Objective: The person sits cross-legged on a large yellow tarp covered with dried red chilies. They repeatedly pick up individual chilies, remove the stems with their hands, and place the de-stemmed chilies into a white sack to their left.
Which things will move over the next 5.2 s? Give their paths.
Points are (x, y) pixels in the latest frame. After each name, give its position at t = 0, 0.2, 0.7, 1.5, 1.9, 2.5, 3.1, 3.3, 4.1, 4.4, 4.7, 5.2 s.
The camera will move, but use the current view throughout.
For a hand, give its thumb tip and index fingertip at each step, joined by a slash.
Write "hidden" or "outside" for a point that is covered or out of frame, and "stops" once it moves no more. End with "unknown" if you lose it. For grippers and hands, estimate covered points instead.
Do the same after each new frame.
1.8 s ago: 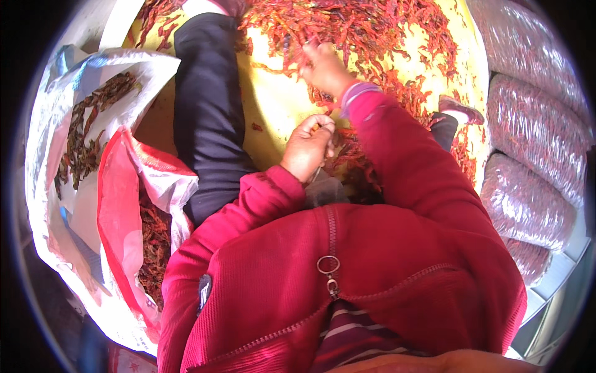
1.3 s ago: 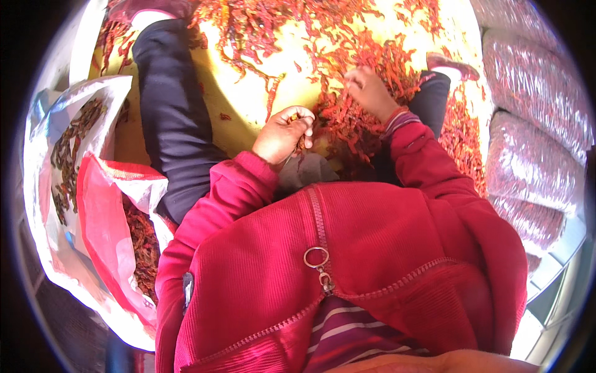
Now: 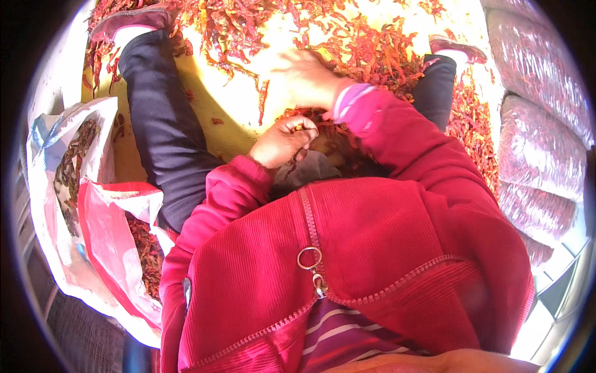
bunch of chili stems: (298, 145) (293, 148) (289, 146) (274, 152) (277, 145) (282, 146) (282, 149) (266, 156) (245, 153) (253, 153) (246, 164) (246, 156)
left hand: (315, 130)/(317, 133) (312, 132)/(315, 136) (304, 129)/(308, 130) (288, 128)/(291, 130) (291, 132)/(295, 133) (291, 128)/(294, 131) (291, 133)/(294, 135) (277, 135)/(277, 139) (255, 133)/(254, 134) (264, 134)/(262, 134) (256, 142)/(255, 142) (258, 137)/(256, 136)
right hand: (283, 90)/(267, 73) (270, 100)/(258, 89) (368, 114)/(370, 107) (365, 130)/(363, 116) (361, 129)/(358, 122) (372, 61)/(370, 43) (447, 102)/(447, 92) (430, 130)/(428, 126) (459, 180)/(457, 169) (476, 180)/(480, 168) (383, 143)/(383, 134) (415, 181)/(414, 175)

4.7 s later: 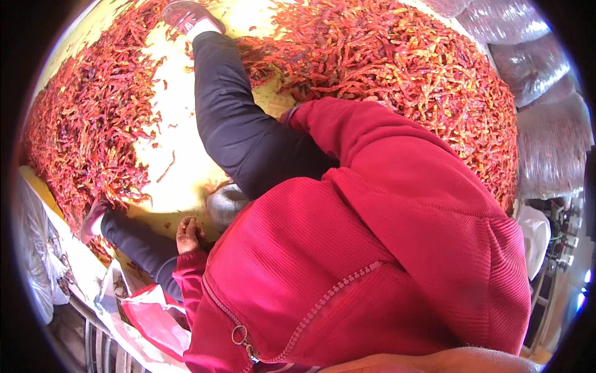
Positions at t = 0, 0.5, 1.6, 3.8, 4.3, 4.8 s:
bunch of chili stems: (198, 234) (197, 228) hidden (181, 219) (187, 222) (189, 200)
left hand: (190, 218)/(192, 217) (191, 213)/(193, 212) (200, 208)/(202, 210) (166, 202)/(172, 202) (176, 208)/(182, 209) (182, 174)/(188, 174)
right hand: (270, 123)/(266, 115) (337, 112)/(334, 107) (315, 66)/(310, 60) (380, 30)/(380, 30) (414, 38)/(410, 26) (385, 19)/(390, 17)

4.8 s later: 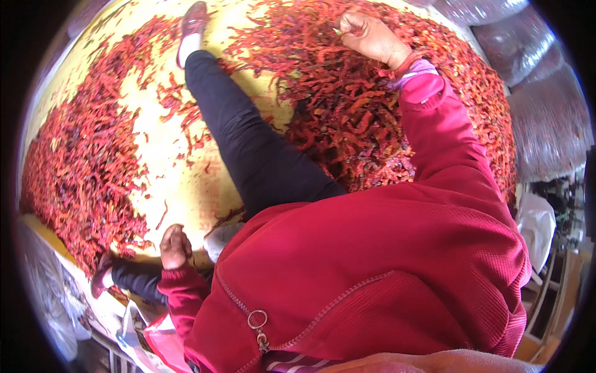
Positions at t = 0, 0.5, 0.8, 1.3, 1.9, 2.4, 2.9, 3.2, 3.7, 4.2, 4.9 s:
bunch of chili stems: (186, 250) (173, 204) (172, 205) (167, 209) (178, 250) (175, 263) (164, 279) (163, 282) (165, 277) (167, 267) (172, 261)
long orange-red chili: hidden hidden hidden hidden hidden hidden (123, 270) (139, 256) (151, 246) stops
left hand: (175, 228)/(181, 226) (175, 208)/(165, 189) (177, 214)/(173, 202) (164, 211)/(164, 206) (165, 223)/(170, 229) (165, 250)/(170, 245) (151, 270)/(155, 267) (153, 272)/(156, 268) (153, 265)/(154, 260) (153, 253)/(163, 255) (159, 245)/(163, 246)
right hand: (346, 37)/(351, 33) (189, 186)/(189, 183) (185, 204)/(186, 198) (173, 205)/(175, 198) (177, 216)/(168, 213) (318, 57)/(311, 46) (145, 175)/(136, 170) (130, 260)/(121, 259) (154, 219)/(144, 214) (151, 195)/(152, 191) (133, 186)/(131, 180)

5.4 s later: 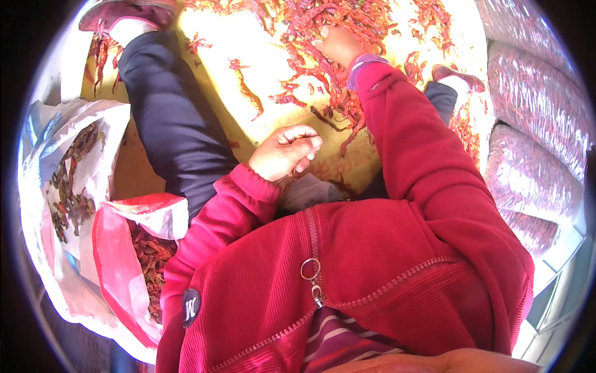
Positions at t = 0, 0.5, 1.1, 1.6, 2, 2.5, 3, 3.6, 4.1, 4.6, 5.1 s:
bunch of chili stems: (298, 166) (293, 157) (289, 154) (296, 154) (293, 146) (309, 164) (308, 187) (305, 178) (300, 175) (300, 170) (326, 179)
left hand: (317, 138)/(319, 147) (311, 129)/(310, 135) (306, 125)/(308, 134) (310, 127)/(313, 137) (310, 131)/(316, 124) (315, 161)/(320, 156) (320, 160)/(322, 168) (318, 153)/(318, 163) (316, 153)/(318, 157) (315, 151)/(318, 155) (345, 164)/(348, 164)
right hand: (315, 42)/(322, 34) (382, 63)/(380, 60) (385, 96)/(382, 92) (346, 51)/(347, 40) (364, 98)/(362, 92) (329, 167)/(327, 158) (348, 184)/(342, 177) (339, 121)/(335, 116) (339, 118)/(337, 109) (339, 112)/(338, 104) (345, 155)/(339, 143)

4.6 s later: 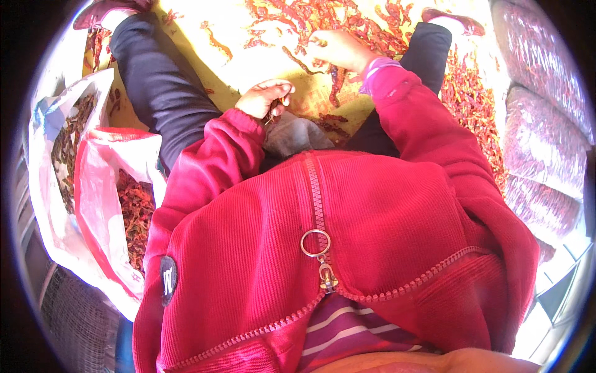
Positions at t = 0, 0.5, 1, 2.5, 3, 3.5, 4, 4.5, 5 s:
bunch of chili stems: (273, 107) (295, 109) (279, 112) (285, 95) (269, 108) (263, 111) (260, 111) (268, 109) (266, 106)
left hand: (286, 86)/(290, 90) (313, 91)/(318, 92) (294, 86)/(293, 101) (286, 90)/(295, 84) (278, 86)/(288, 79) (274, 93)/(283, 88) (273, 88)/(280, 86) (278, 82)/(286, 93) (275, 83)/(285, 90)
right hand: (310, 48)/(310, 43) (308, 79)/(306, 73) (365, 54)/(372, 46) (64, 114)/(40, 124) (387, 61)/(383, 53) (339, 72)/(341, 63) (370, 81)/(368, 77) (335, 56)/(334, 49) (361, 59)/(356, 62)

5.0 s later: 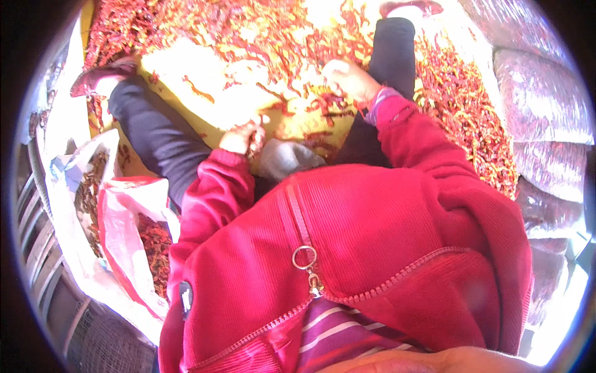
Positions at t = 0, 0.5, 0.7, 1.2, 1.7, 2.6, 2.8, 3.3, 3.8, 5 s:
bunch of chili stems: (254, 140) (270, 138) (269, 142) (262, 142) (257, 139) (257, 137) (256, 137) (259, 137) (267, 136) (278, 133)
left hand: (257, 118)/(267, 122) (273, 121)/(276, 130) (271, 122)/(278, 132) (264, 129)/(270, 131) (259, 125)/(267, 120) (262, 114)/(264, 125) (260, 111)/(265, 122) (264, 111)/(267, 124) (272, 114)/(280, 107) (282, 122)/(292, 129)
right hand: (327, 75)/(323, 79) (276, 122)/(274, 120) (279, 130)/(274, 126) (308, 82)/(303, 79) (335, 99)/(324, 91) (317, 47)/(318, 42) (330, 50)/(330, 50) (333, 87)/(337, 84) (286, 104)/(289, 109) (291, 112)/(290, 117)

